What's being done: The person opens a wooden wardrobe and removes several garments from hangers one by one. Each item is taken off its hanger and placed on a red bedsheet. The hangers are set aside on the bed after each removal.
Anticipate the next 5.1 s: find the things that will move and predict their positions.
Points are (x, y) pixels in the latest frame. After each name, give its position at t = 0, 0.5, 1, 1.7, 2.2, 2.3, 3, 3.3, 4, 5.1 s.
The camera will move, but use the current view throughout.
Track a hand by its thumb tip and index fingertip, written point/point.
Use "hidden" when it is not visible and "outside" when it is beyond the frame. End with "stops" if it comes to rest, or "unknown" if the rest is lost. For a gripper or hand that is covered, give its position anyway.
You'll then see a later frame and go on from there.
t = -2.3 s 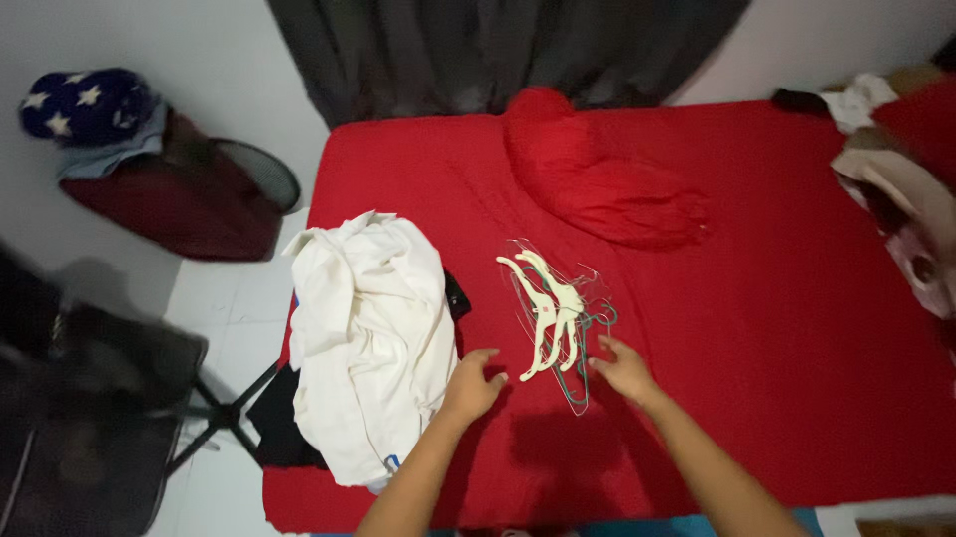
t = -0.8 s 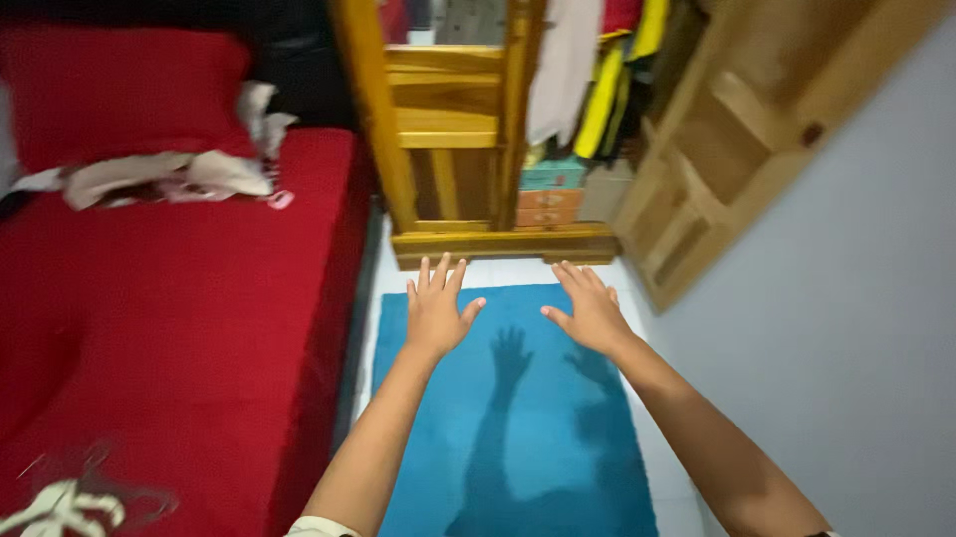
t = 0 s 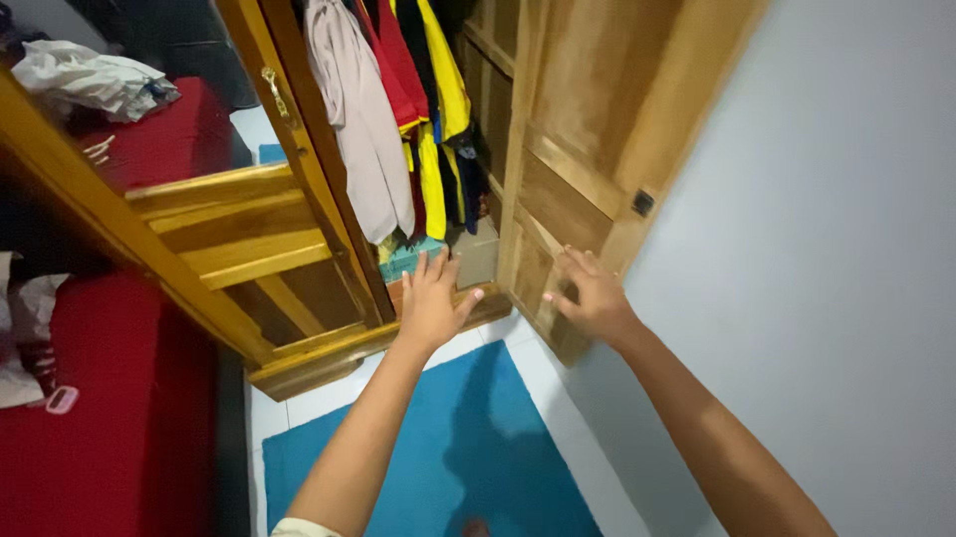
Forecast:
navy blue shirt: (469, 176) (469, 176) (469, 176) (481, 59) (480, 121) (471, 135) (402, 273) (342, 441) outside outside
cream plastic hanger: hidden hidden hidden outside outside outside (334, 201) (271, 403) outside hidden
left hand: (479, 295)/(457, 257) (467, 180)/(443, 151) (466, 64)/(446, 26) (468, 37)/(456, 3) (462, 55)/(458, 21) (453, 64)/(452, 38) (346, 308)/(351, 295) (322, 476)/(309, 471) outside outside
right hand: (547, 297)/(560, 254) (509, 175)/(513, 141) (465, 40)/(464, 33) outside (476, 66)/(468, 44) (460, 87)/(453, 64) (380, 302)/(361, 291) (400, 419)/(359, 432) outside outside

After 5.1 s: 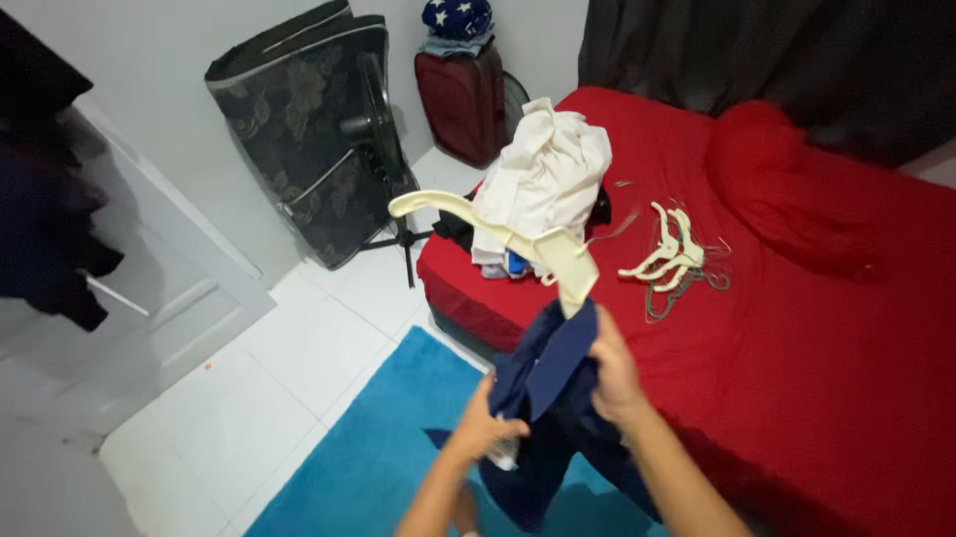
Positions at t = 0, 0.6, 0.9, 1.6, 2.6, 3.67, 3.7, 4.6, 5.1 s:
navy blue shirt: (550, 403) (512, 268) (486, 250) (539, 114) (559, 174) stops
cream plastic hanger: (553, 254) (612, 197) (684, 225) (674, 222) (684, 244) (684, 244) (684, 244) hidden hidden
left hand: (525, 429)/(503, 373) (458, 292)/(459, 274) (447, 254)/(450, 239) (523, 49)/(518, 38) (605, 218)/(611, 205) (688, 464)/(759, 456) (691, 486)/(764, 480) outside unknown
right hand: (584, 342)/(573, 308) (570, 239)/(580, 230) (646, 240)/(636, 234) (656, 239)/(647, 237) (708, 278)/(720, 284) outside outside outside unknown

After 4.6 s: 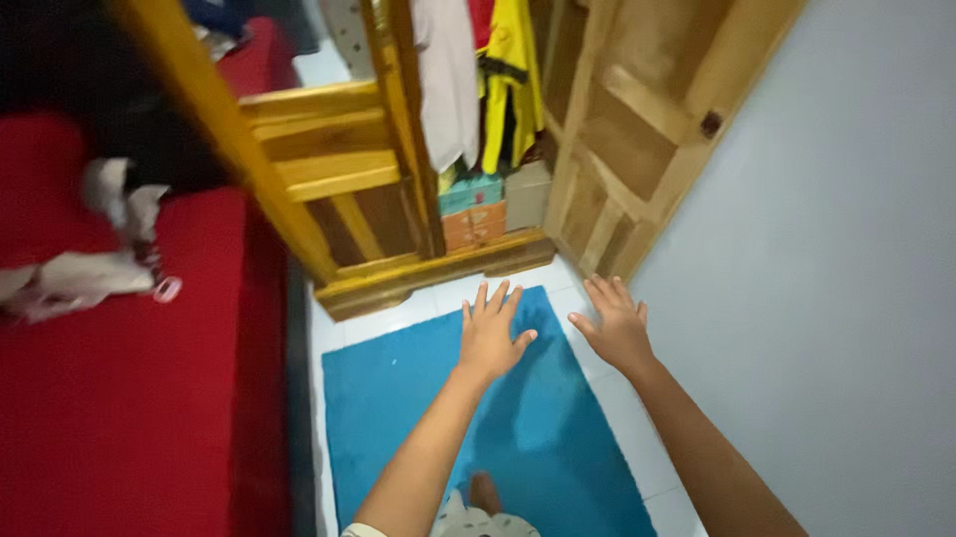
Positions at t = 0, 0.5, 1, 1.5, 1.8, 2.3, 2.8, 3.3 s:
yellow shirt on a hanger: (511, 75) (511, 75) (511, 75) (511, 75) (528, 73) (562, 23) (529, 51) (475, 195)
left hand: (533, 337)/(518, 287) (560, 215)/(547, 177) (569, 97)/(551, 65) outside outside outside outside (480, 102)/(475, 107)
right hand: (571, 319)/(588, 283) (605, 213)/(620, 181) (610, 85)/(615, 59) outside outside outside (543, 19)/outside (534, 64)/(533, 26)

